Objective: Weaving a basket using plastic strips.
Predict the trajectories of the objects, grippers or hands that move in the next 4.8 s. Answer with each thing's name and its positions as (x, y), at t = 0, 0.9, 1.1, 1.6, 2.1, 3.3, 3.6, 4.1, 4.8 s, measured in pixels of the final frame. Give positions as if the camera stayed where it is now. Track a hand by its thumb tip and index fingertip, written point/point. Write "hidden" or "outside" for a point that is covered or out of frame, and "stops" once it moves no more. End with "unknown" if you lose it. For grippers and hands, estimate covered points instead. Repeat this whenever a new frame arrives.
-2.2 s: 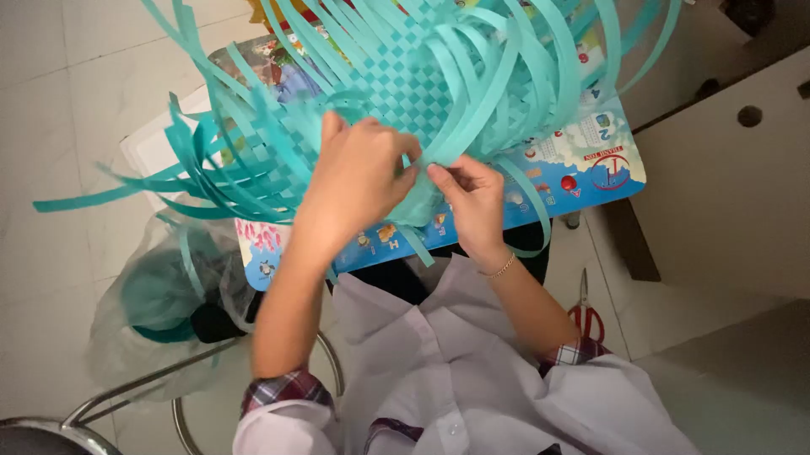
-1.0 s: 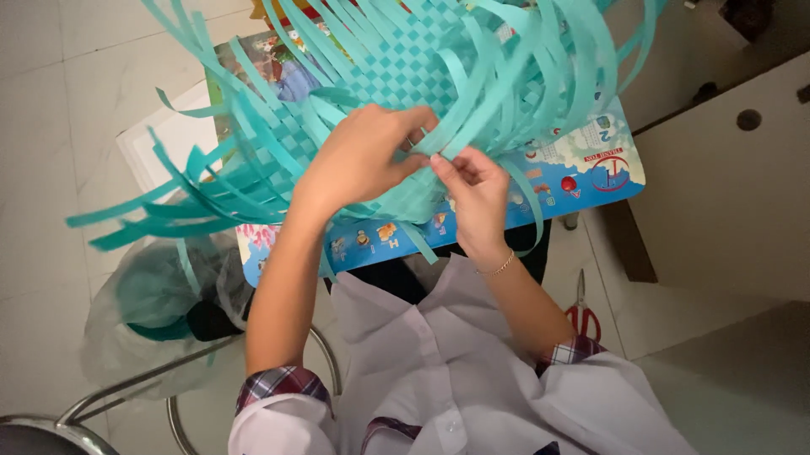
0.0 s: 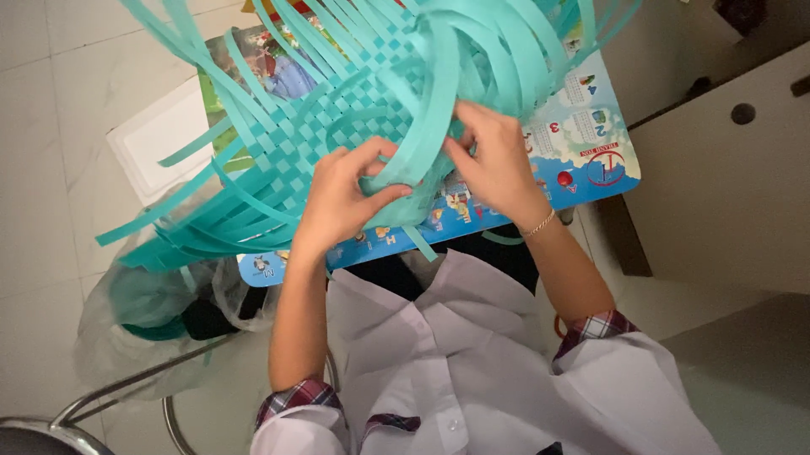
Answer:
partly woven teal plastic basket: (373, 116) (378, 109) (378, 107) (377, 109) (379, 106) (380, 104) stops
left hand: (409, 192)/(402, 162) (399, 174)/(393, 152) (417, 179)/(424, 159) (410, 188)/(439, 155) (420, 189)/(418, 177) (421, 152)/(396, 147) (420, 153)/(401, 150) (435, 170)/(403, 163) (409, 119)/(405, 128)
right hand: (447, 135)/(437, 119) (444, 141)/(448, 132) (446, 130)/(450, 122) (452, 111)/(464, 90) (450, 126)/(448, 132) (444, 134)/(449, 124) (446, 123)/(458, 126) (433, 115)/(473, 77) (451, 139)/(453, 126)

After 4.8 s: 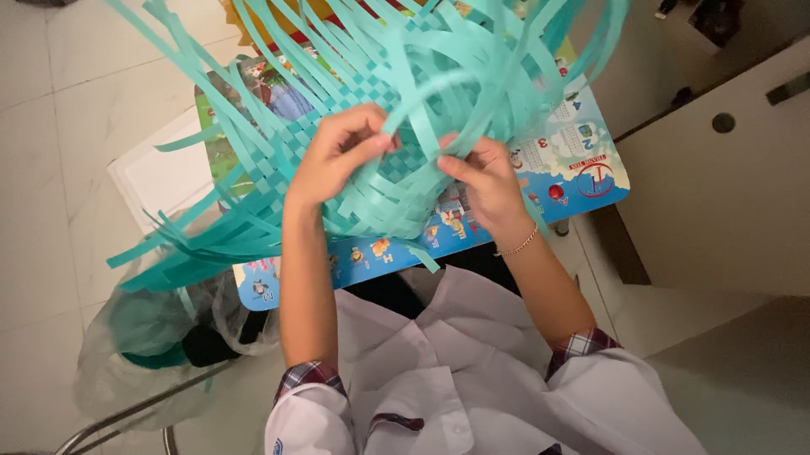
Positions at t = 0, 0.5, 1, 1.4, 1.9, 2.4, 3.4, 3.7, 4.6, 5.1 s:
partly woven teal plastic basket: (375, 126) (377, 128) (375, 132) (378, 129) (385, 125) (399, 123) (384, 129) (384, 131) (393, 125) (393, 124)
left hand: (397, 141)/(394, 149) (423, 154)/(419, 157) (431, 159)/(406, 179) (288, 240)/(283, 236) (390, 165)/(330, 96) (367, 158)/(316, 114) (388, 163)/(383, 177) (439, 160)/(426, 126) (426, 174)/(415, 173) (427, 176)/(420, 173)
right hand: (440, 158)/(441, 145) (434, 152)/(436, 142) (443, 153)/(443, 146) (472, 146)/(475, 136) (488, 168)/(492, 175) (503, 169)/(512, 153) (478, 161)/(484, 157) (471, 163)/(480, 166) (479, 157)/(485, 145) (478, 158)/(485, 146)

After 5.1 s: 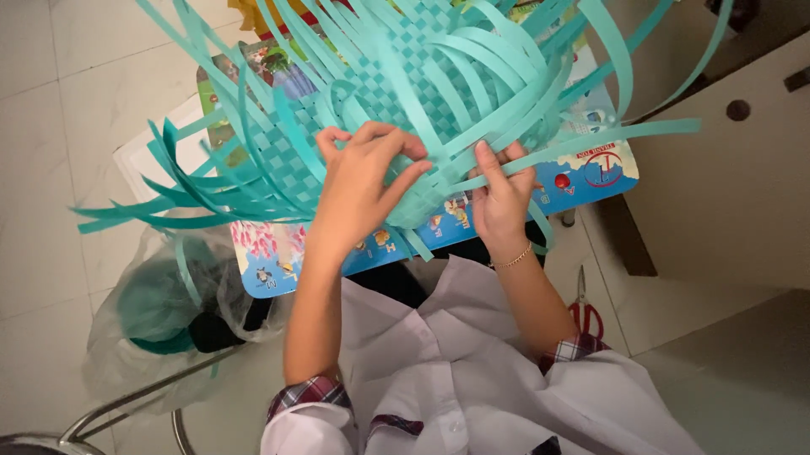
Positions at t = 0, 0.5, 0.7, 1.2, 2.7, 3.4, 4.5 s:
left hand: (429, 166)/(422, 162) (448, 132)/(454, 126) (417, 160)/(405, 155) (437, 187)/(433, 148) (441, 187)/(407, 181) (419, 165)/(400, 157) (372, 140)/(353, 132)
right hand: (482, 147)/(489, 135) (481, 150)/(482, 145) (483, 146)/(489, 133) (459, 147)/(467, 131) (455, 134)/(443, 135) (459, 141)/(473, 121) (459, 166)/(440, 135)

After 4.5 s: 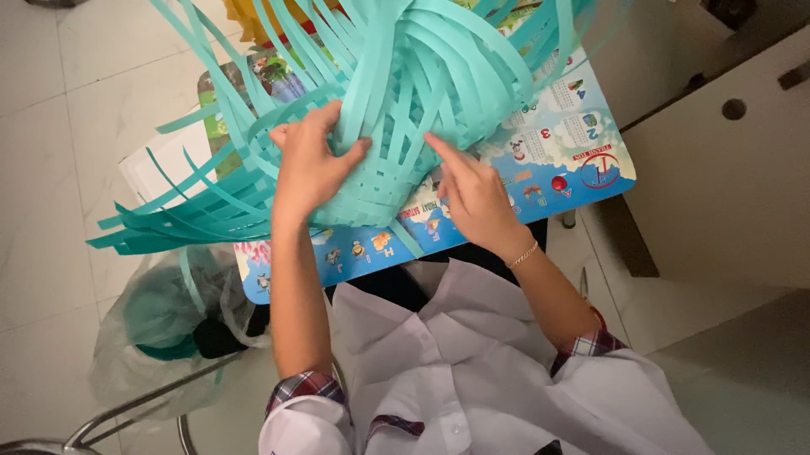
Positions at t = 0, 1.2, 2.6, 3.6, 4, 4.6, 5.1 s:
left hand: (364, 147)/(345, 139) (362, 139)/(337, 140) (382, 164)/(361, 166) (381, 170)/(359, 170) (372, 169)/(356, 163) (390, 181)/(375, 175) (375, 167)/(362, 161)
right hand: (450, 171)/(431, 141) (420, 147)/(451, 90) (418, 111)/(436, 130) (406, 117)/(414, 120) (439, 152)/(452, 140) (440, 129)/(431, 129) (456, 141)/(447, 130)

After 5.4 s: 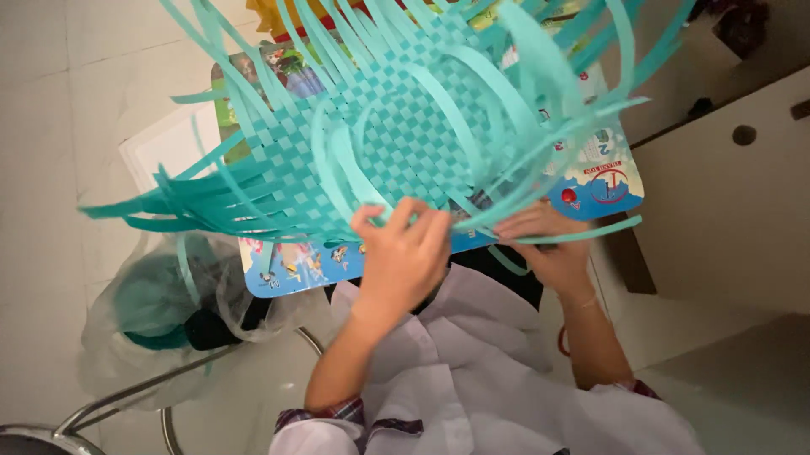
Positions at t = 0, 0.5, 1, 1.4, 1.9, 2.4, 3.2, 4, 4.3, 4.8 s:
partly woven teal plastic basket: (386, 133) (392, 137) (398, 135) (400, 135) (403, 131) (405, 135) (386, 136) (388, 119) stops
left hand: (433, 226)/(441, 236) (432, 223)/(448, 224) (410, 217)/(413, 200) (413, 204)/(410, 200) (403, 184)/(389, 179) (481, 293)/(481, 281) (435, 218)/(441, 200) (425, 214)/(432, 196) (424, 207)/(430, 202) (417, 203)/(427, 192)
right hand: (494, 233)/(501, 239) (504, 260)/(504, 265) (504, 269)/(495, 274) (468, 187)/(487, 169) (474, 205)/(480, 192) (471, 219)/(475, 216) (473, 231)/(456, 230) (462, 245)/(450, 238) (449, 262)/(441, 249) (454, 274)/(441, 261)

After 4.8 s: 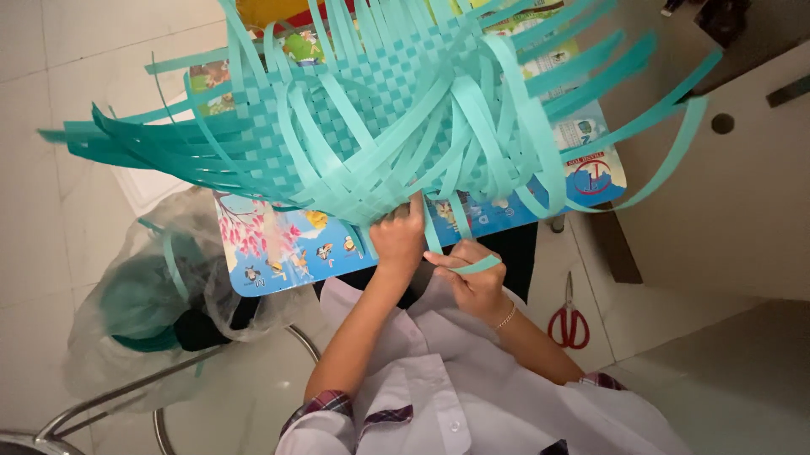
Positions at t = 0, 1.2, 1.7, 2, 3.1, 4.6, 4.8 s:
left hand: (401, 198)/(411, 186) (406, 195)/(414, 189) (414, 212)/(412, 212) (422, 230)/(438, 206) (389, 190)/(396, 170) (406, 189)/(423, 177) (404, 177)/(415, 160)
right hand: (437, 268)/(425, 254) (450, 336)/(440, 316) (441, 283)/(447, 276) (484, 231)/(462, 236) (432, 168)/(433, 158) (453, 162)/(455, 155) (447, 159)/(454, 153)

